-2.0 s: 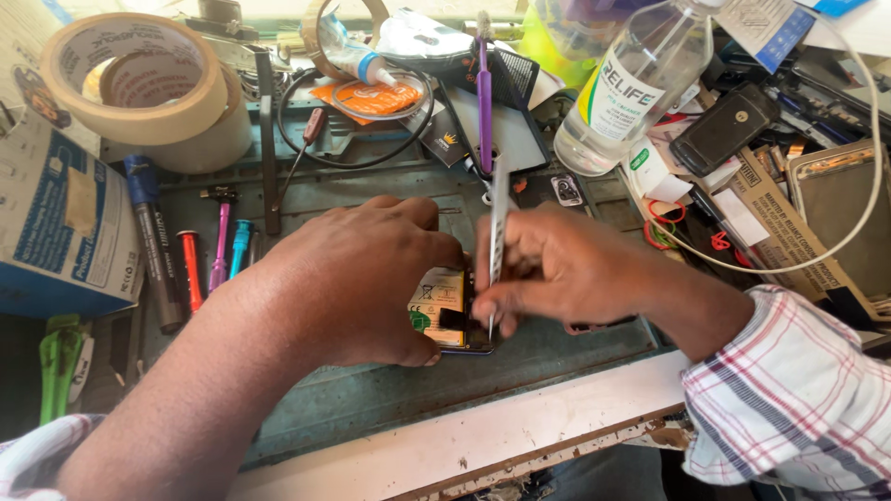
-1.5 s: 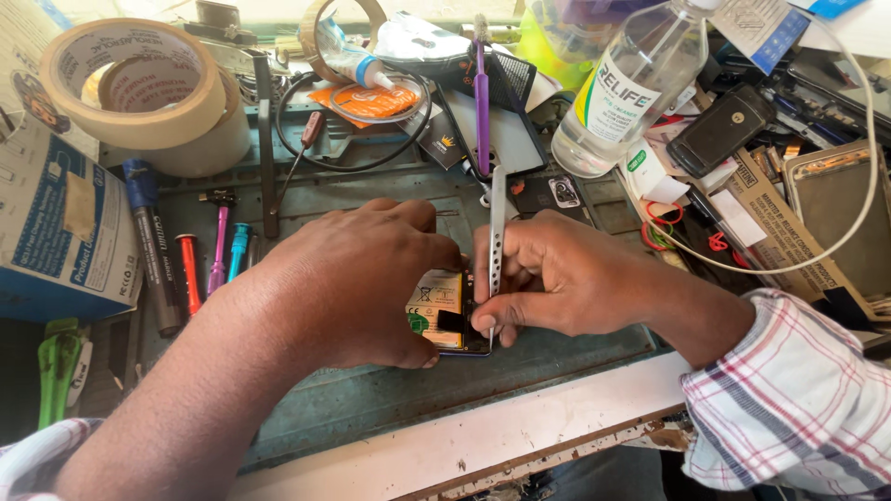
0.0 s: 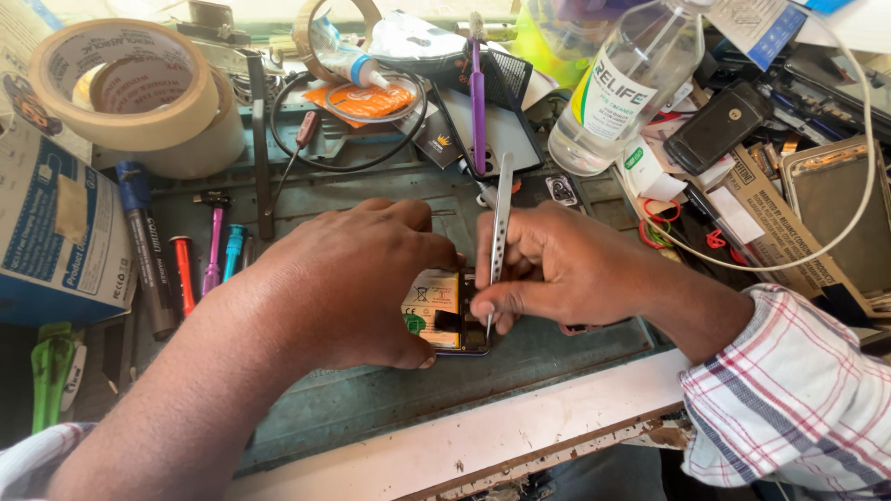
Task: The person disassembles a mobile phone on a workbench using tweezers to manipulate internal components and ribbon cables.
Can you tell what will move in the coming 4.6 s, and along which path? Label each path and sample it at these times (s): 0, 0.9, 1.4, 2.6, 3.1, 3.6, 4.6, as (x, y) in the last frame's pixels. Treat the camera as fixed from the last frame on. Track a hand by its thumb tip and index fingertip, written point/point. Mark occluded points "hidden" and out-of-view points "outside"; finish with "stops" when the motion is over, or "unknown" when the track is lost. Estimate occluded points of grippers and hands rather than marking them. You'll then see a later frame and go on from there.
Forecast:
perforated metal tweezers: (498, 246) (515, 238) (547, 221) (517, 204) (523, 211) (518, 203) (516, 186)
left hand: (416, 368)/(455, 272) (417, 371)/(453, 272) (423, 352)/(420, 245) (424, 351)/(413, 246) (425, 351)/(413, 245) (425, 350)/(415, 242) (428, 353)/(423, 242)
right hand: (485, 308)/(494, 288) (490, 307)/(504, 289) (501, 274)/(507, 260) (483, 262)/(491, 251) (487, 275)/(497, 264) (482, 255)/(489, 247) (475, 230)/(481, 228)

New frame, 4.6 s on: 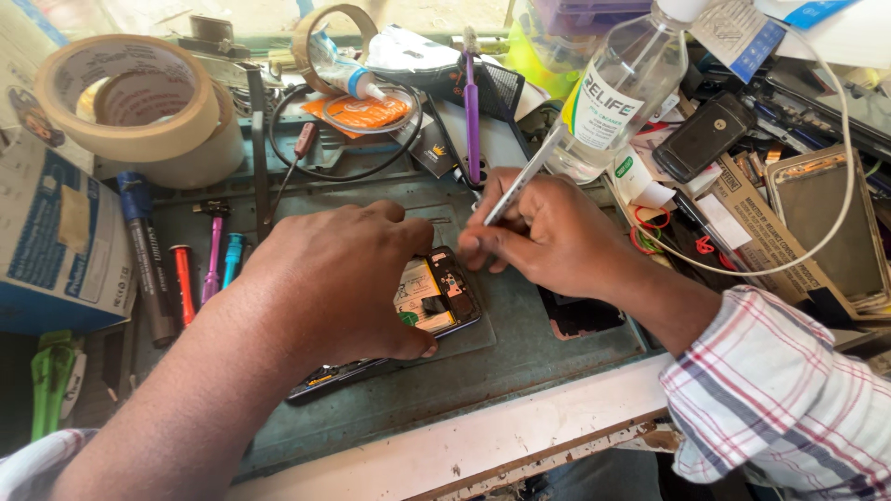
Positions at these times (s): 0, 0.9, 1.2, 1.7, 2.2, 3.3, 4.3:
perforated metal tweezers: (511, 193) (513, 191) (504, 191) (527, 204) (525, 207) (526, 207) (539, 230)
left hand: (426, 356)/(421, 248) (423, 357)/(426, 249) (423, 360)/(421, 249) (418, 360)/(394, 251) (419, 361)/(405, 252) (416, 358)/(410, 248) (415, 360)/(417, 253)
right hand: (471, 236)/(477, 234) (471, 226)/(476, 220) (470, 234)/(474, 231) (475, 238)/(488, 226) (469, 241)/(488, 232) (466, 244)/(492, 233) (482, 257)/(488, 247)

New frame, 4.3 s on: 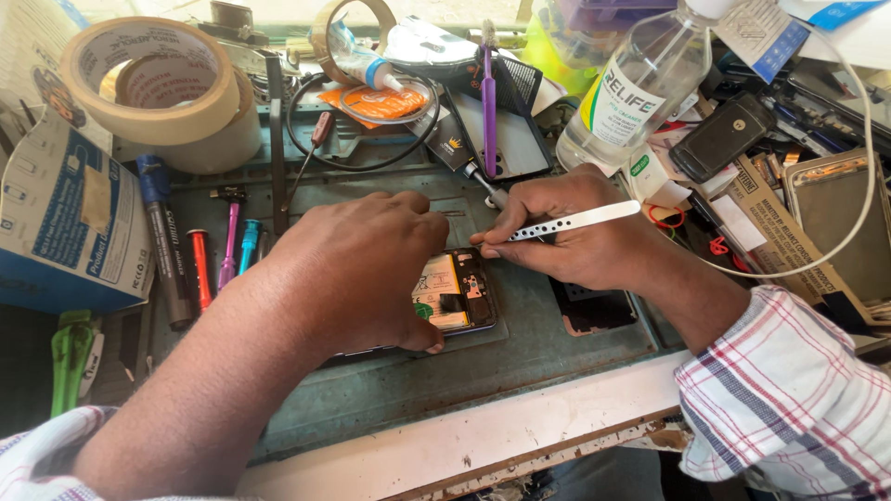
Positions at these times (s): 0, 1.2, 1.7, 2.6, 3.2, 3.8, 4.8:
perforated metal tweezers: (555, 225) (549, 222) (550, 224) (566, 216) (603, 179) (608, 177) (568, 205)
left hand: (428, 352)/(431, 245) (427, 352)/(440, 245) (426, 349)/(438, 245) (422, 349)/(434, 248) (429, 356)/(478, 261) (374, 367)/(339, 273) (414, 345)/(377, 242)
right hand: (496, 252)/(503, 241) (487, 256)/(496, 241) (487, 254)/(498, 240) (502, 252)/(518, 242) (514, 214)/(537, 203) (520, 221)/(543, 201) (519, 211)/(511, 186)

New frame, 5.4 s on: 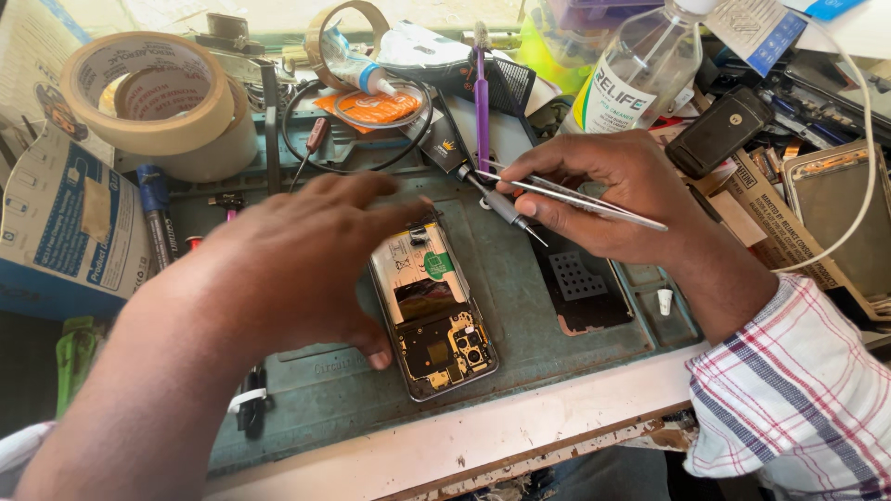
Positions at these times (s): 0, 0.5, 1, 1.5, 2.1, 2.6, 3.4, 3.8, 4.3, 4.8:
opened smartphone with exposed battery: (430, 302) (449, 301) (453, 303) (434, 314) (450, 295) (448, 296) (455, 300) stops
perforated metal tweezers: (571, 196) (574, 196) (575, 198) (571, 203) (586, 180) (561, 205) (525, 252) (516, 252) (495, 254) (488, 256)
left hand: (392, 360)/(420, 201) (420, 373)/(450, 205) (406, 362)/(391, 221) (387, 366)/(370, 230) (425, 311)/(421, 301) (479, 356)/(446, 259) (530, 444)/(458, 267) (518, 429)/(452, 270) (465, 358)/(453, 275) (510, 409)/(447, 284)
right hand: (521, 205)/(511, 180) (522, 205)/(513, 175) (524, 206)/(515, 176) (521, 213)/(511, 183) (540, 178)/(520, 159) (551, 174)/(534, 135) (519, 267)/(499, 248) (513, 270)/(493, 254) (493, 272)/(468, 251) (481, 272)/(455, 257)

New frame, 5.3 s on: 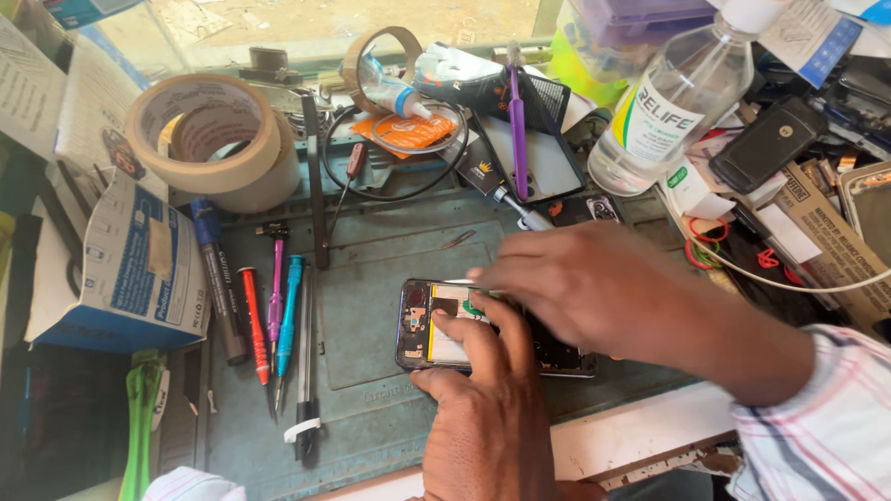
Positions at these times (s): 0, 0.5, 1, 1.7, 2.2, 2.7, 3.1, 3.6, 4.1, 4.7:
perforated metal tweezers: (515, 288) (501, 283) (508, 289) (524, 291) (490, 282) (484, 273) (476, 271) (473, 266) (476, 276) (587, 219)
left hand: (580, 495)/(487, 320) (582, 499)/(488, 325) (574, 494)/(484, 311) (542, 421)/(491, 308) (575, 490)/(489, 317) (571, 482)/(481, 325) (572, 477)/(475, 327) (566, 476)/(481, 323) (558, 466)/(479, 319) (549, 349)/(469, 306)
right hand: (516, 292)/(482, 278) (480, 294)/(462, 280) (494, 300)/(474, 286) (540, 299)/(500, 281) (479, 301)/(447, 279) (465, 280)/(443, 273) (467, 289)/(440, 281) (462, 290)/(437, 277) (458, 298)/(440, 289) (582, 237)/(549, 210)

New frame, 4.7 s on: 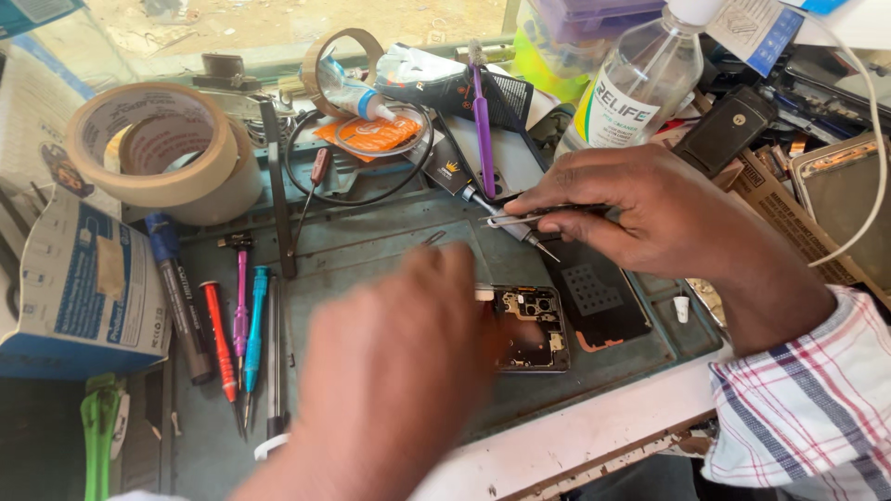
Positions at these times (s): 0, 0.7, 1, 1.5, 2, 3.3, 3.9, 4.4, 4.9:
perforated metal tweezers: (553, 214) (591, 215) (621, 264) (606, 278) (601, 276) (600, 276) (593, 274) (581, 276) (571, 275)
left hand: (521, 344)/(443, 306) (502, 317)/(453, 242) (507, 384)/(469, 315) (494, 375)/(466, 329) (486, 369)/(467, 328) (486, 361)/(472, 326) (479, 371)/(457, 345) (476, 343)/(458, 329) (486, 376)/(473, 288)
right hand: (549, 233)/(515, 207) (582, 230)/(549, 206) (608, 278)/(572, 264) (601, 294)/(568, 275) (596, 288)/(564, 274) (592, 293)/(571, 279) (581, 287)/(544, 273) (579, 289)/(542, 274) (567, 291)/(529, 271)

